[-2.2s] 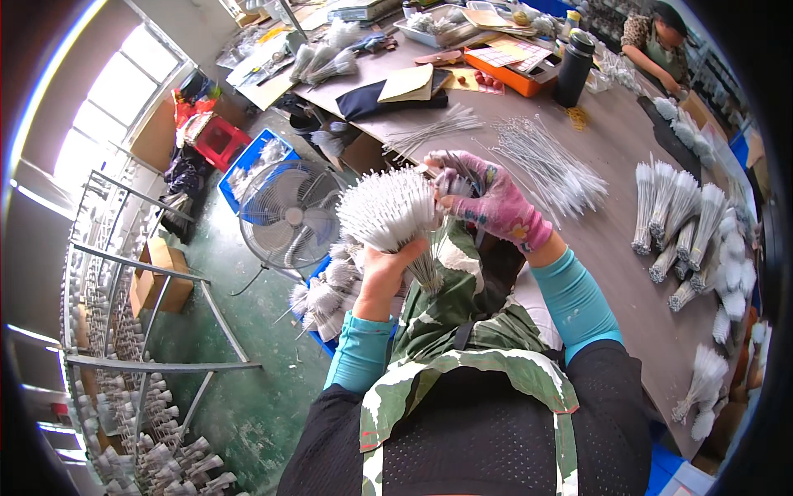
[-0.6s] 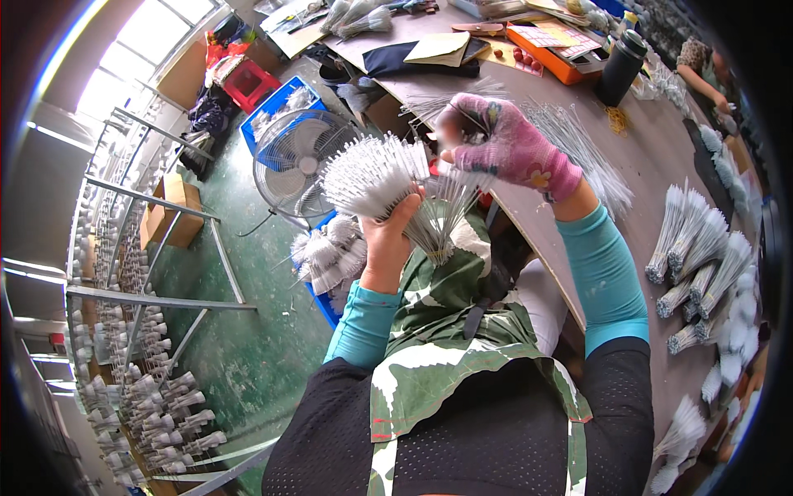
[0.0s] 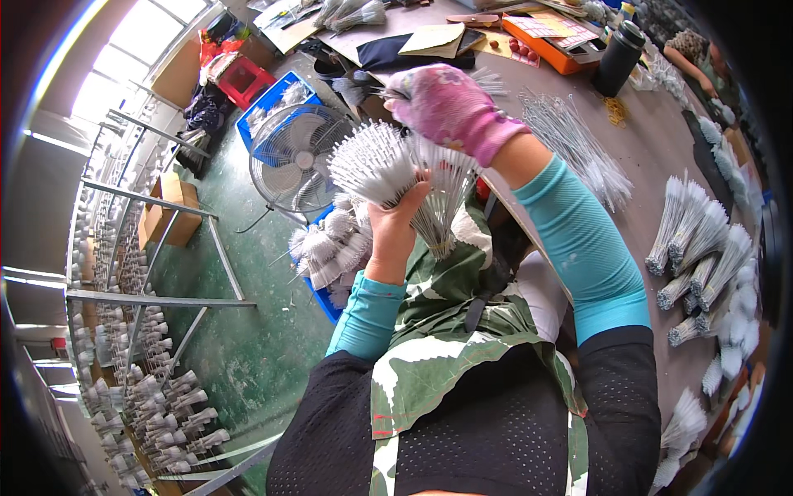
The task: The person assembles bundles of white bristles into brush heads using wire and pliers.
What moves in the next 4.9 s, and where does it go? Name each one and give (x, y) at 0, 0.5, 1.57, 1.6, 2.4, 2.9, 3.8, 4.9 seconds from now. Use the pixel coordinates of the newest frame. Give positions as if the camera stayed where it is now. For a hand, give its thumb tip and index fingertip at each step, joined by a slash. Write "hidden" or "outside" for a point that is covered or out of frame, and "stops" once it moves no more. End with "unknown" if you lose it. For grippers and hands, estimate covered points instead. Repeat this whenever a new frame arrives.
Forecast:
left hand: (426, 186)/(415, 166) (430, 186)/(411, 158) (425, 195)/(418, 162) (422, 194)/(415, 163) (415, 187)/(400, 161) (428, 184)/(410, 155) (426, 184)/(413, 166) (413, 179)/(396, 161)
right hand: (382, 103)/(390, 95) (424, 143)/(412, 117) (421, 134)/(430, 112) (424, 135)/(431, 113) (451, 134)/(441, 114) (417, 158)/(407, 114) (440, 143)/(424, 110) (454, 131)/(436, 103)

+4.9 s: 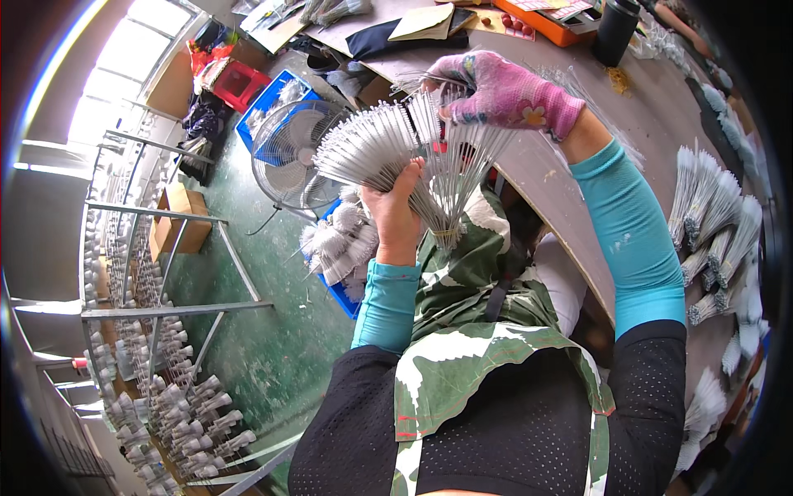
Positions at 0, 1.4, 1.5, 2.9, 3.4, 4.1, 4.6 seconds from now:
fanned bundle of white wire-stem brushes: (399, 159) (415, 142) (407, 147) (395, 154) (394, 153) (409, 154) (432, 131)
left hand: (414, 166)/(396, 149) (448, 166)/(431, 152) (440, 168)/(425, 155) (428, 169)/(413, 159) (423, 169)/(413, 162) (426, 167)/(420, 162) (458, 155)/(450, 152)
right hand: (452, 112)/(430, 85) (465, 109)/(459, 84) (467, 105)/(457, 85) (443, 99)/(434, 85) (466, 90)/(454, 76) (452, 89)/(439, 77) (460, 43)/(444, 29)

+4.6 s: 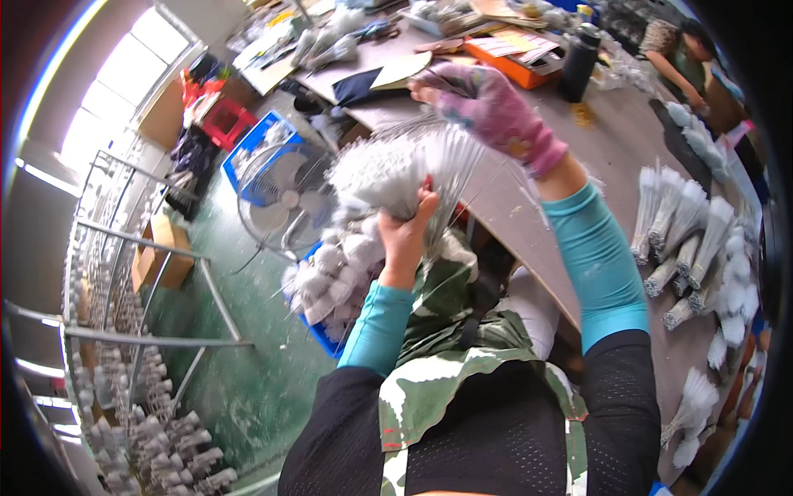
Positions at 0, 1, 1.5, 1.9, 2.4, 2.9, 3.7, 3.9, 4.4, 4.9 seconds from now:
fanned bundle of white wire-stem brushes: (399, 181) (387, 196) (382, 205) (386, 204) (379, 207) (391, 199) (386, 199) (384, 200) (399, 206) (402, 207)
left hand: (423, 201)/(416, 199) (411, 201)/(401, 191) (401, 224)/(389, 199) (390, 209)/(381, 191) (380, 210)/(369, 195) (415, 211)/(402, 192) (411, 208)/(405, 196) (413, 208)/(406, 198) (401, 215)/(388, 201) (406, 219)/(390, 210)
right hand: (420, 103)/(408, 91) (442, 138)/(434, 100) (366, 156)/(378, 142) (391, 176)/(398, 144) (399, 185)/(384, 156) (422, 166)/(427, 145) (421, 161)/(420, 144) (418, 169)/(397, 147) (438, 159)/(435, 151) (436, 159)/(433, 152)

